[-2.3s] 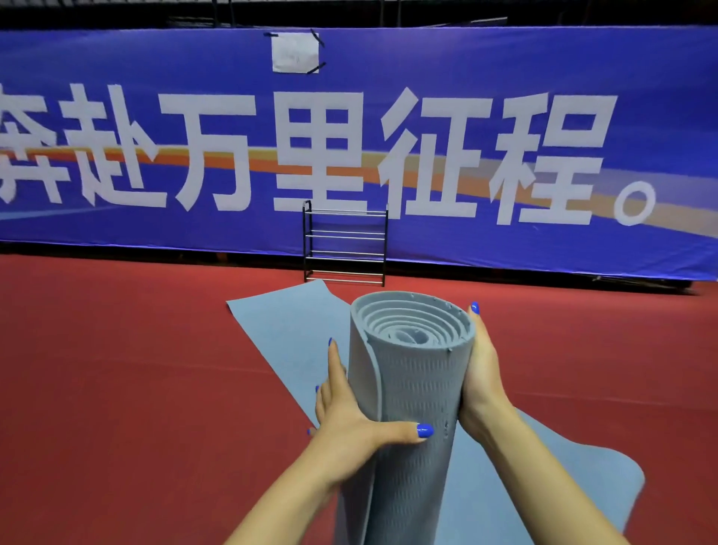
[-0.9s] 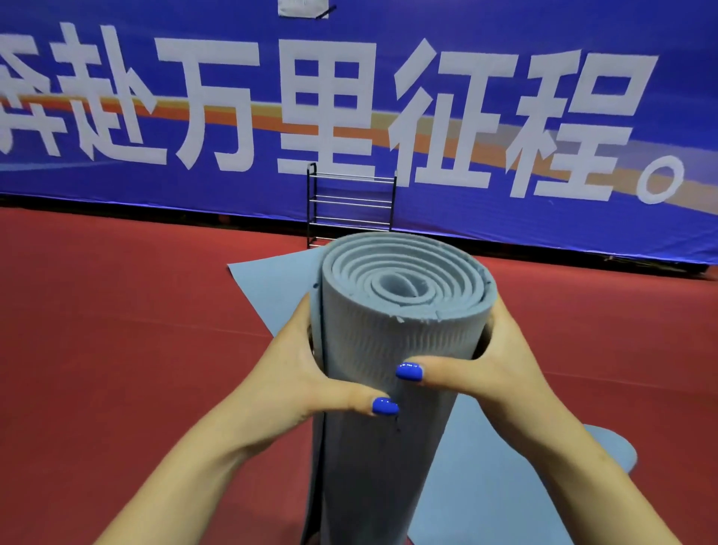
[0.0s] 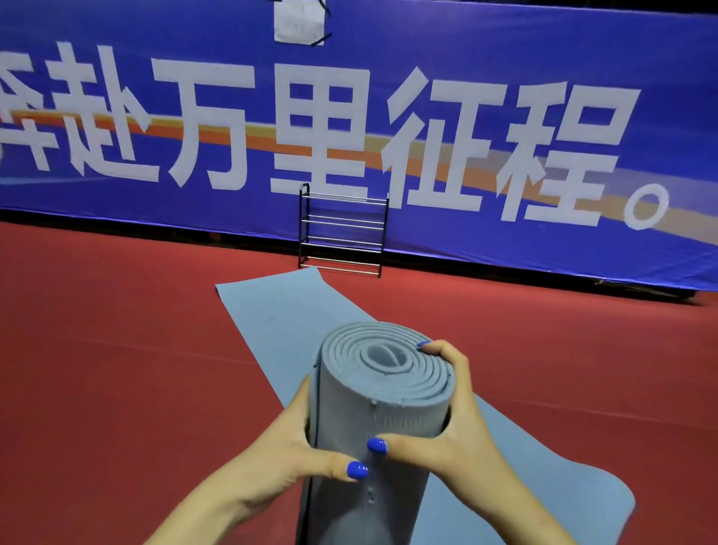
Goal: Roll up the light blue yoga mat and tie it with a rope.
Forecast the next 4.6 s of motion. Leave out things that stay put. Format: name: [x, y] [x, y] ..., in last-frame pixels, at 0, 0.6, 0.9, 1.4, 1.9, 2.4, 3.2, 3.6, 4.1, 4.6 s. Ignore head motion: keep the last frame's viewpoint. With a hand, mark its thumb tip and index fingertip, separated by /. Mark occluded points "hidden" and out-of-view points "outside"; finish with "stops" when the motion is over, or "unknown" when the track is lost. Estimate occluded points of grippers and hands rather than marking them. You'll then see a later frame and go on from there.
light blue yoga mat: [368, 494] [353, 535] [346, 524] [387, 515] outside outside outside outside outside [415, 525]
black rope loop: hidden hidden hidden hidden hidden outside outside outside outside [449, 348]
left hand: [363, 481]/[359, 359] [351, 540]/[337, 375] [357, 487]/[335, 374] [421, 497]/[338, 348] outside/[537, 398] outside outside outside outside/[620, 477] [475, 493]/[413, 368]
right hand: [372, 457]/[412, 345] [355, 495]/[410, 352] [354, 457]/[399, 356] [401, 444]/[449, 353] outside outside outside outside outside [429, 307]/[425, 305]

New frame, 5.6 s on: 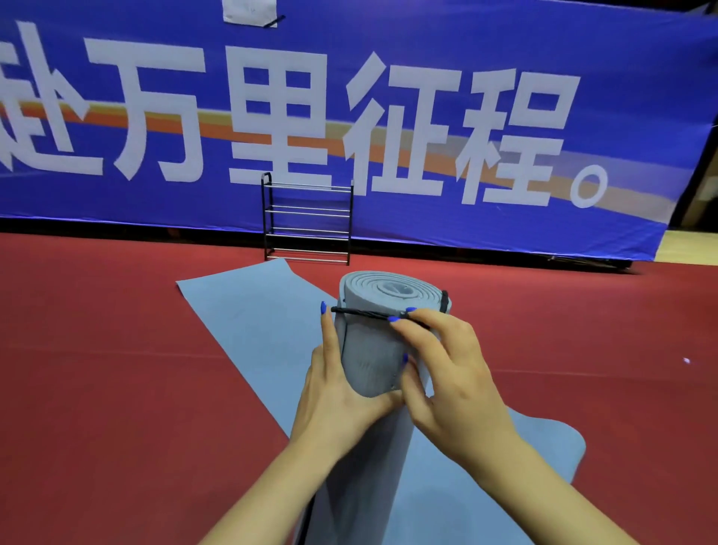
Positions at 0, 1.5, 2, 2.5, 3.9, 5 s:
light blue yoga mat: [365, 449] [348, 456] [344, 452] [336, 459] stops
black rope loop: [384, 315] [358, 388] [354, 397] [336, 408] [336, 445] [333, 511]
left hand: [412, 386]/[317, 302] [379, 406]/[308, 323] [305, 365]/[300, 337] [269, 373]/[284, 353] [280, 400]/[277, 411] [287, 483]/[282, 500]
right hand: [414, 354]/[398, 311] [403, 351]/[422, 329] [371, 386]/[389, 324] [341, 395]/[396, 300] [395, 412]/[387, 409] [384, 494]/[382, 512]

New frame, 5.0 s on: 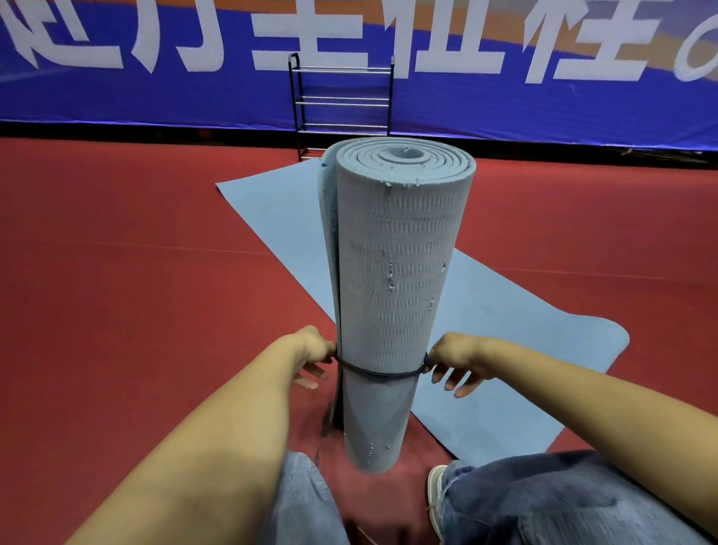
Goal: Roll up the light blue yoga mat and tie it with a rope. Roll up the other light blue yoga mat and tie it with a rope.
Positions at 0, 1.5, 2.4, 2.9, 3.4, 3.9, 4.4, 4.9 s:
light blue yoga mat: [387, 331] [476, 344] hidden hidden hidden hidden hidden hidden
black rope loop: [381, 372] [454, 390] hidden hidden hidden hidden hidden hidden
light blue yoga mat: [449, 303] [449, 303] [449, 303] [449, 303] [449, 303] [449, 303] [416, 262] [392, 245]
left hand: [339, 348]/[336, 361] [490, 177]/[454, 201] unknown
right hand: [428, 361]/[427, 374] [503, 205]/[497, 198] unknown

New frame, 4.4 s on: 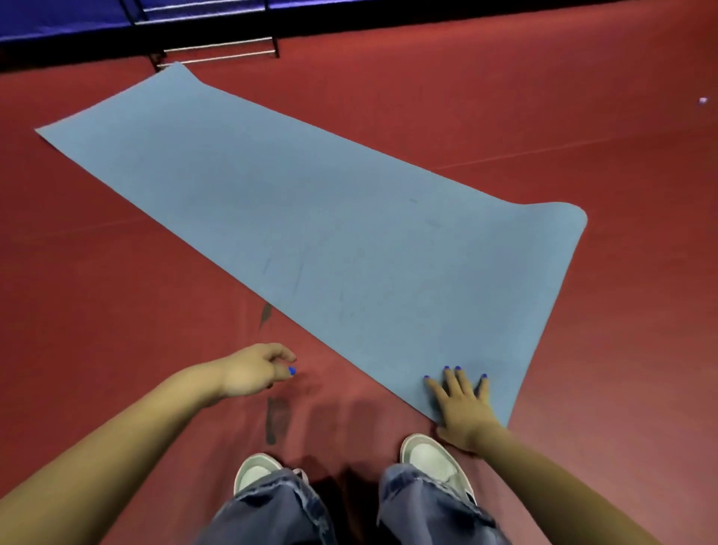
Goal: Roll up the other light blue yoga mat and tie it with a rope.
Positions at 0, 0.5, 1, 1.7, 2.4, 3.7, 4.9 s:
light blue yoga mat: [309, 214] [280, 194] [139, 198] [229, 182] [280, 155] [330, 214] [326, 191]
left hand: [294, 367]/[297, 358] [257, 401]/[259, 390] [179, 323]/[18, 302] [219, 327]/[190, 289] [396, 309]/[358, 282] [315, 363]/[327, 330] [345, 418]/[353, 373]
right hand: [439, 423]/[429, 370] [421, 306]/[421, 298] outside [203, 48]/[135, 7] [328, 5]/[314, 8] [510, 320]/[499, 317] [485, 323]/[480, 320]

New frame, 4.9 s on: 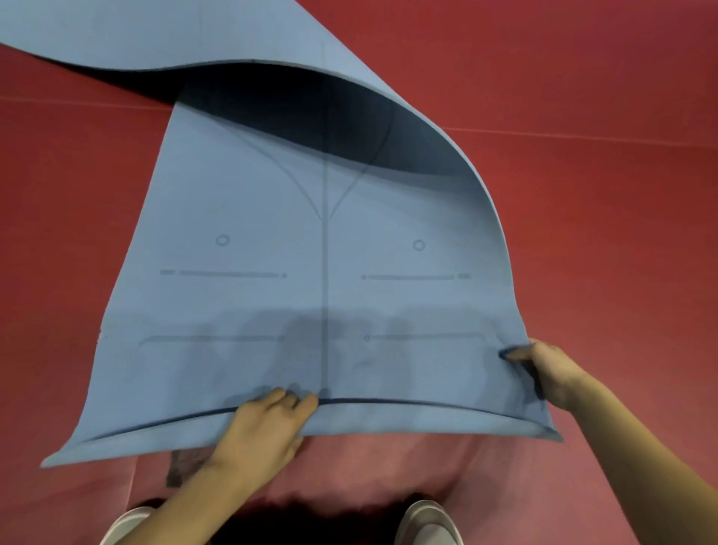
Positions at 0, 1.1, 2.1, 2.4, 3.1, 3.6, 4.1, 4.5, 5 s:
light blue yoga mat: [325, 124] [310, 134] [319, 133] [320, 134] [315, 139] [321, 132] stops
left hand: [289, 460]/[312, 403] [278, 444]/[271, 423] [259, 411]/[247, 380] [259, 422]/[253, 393] [294, 425]/[297, 396] [315, 414]/[291, 415] [312, 419]/[289, 422] [300, 410]/[292, 423] [302, 406]/[295, 421]
right hand: [502, 361]/[495, 353] [351, 444]/[342, 402] [382, 415]/[359, 378] [364, 423]/[359, 389] [373, 422]/[356, 395] [349, 418]/[349, 397] [336, 425]/[342, 410] [332, 426]/[342, 412] [340, 421]/[342, 422]

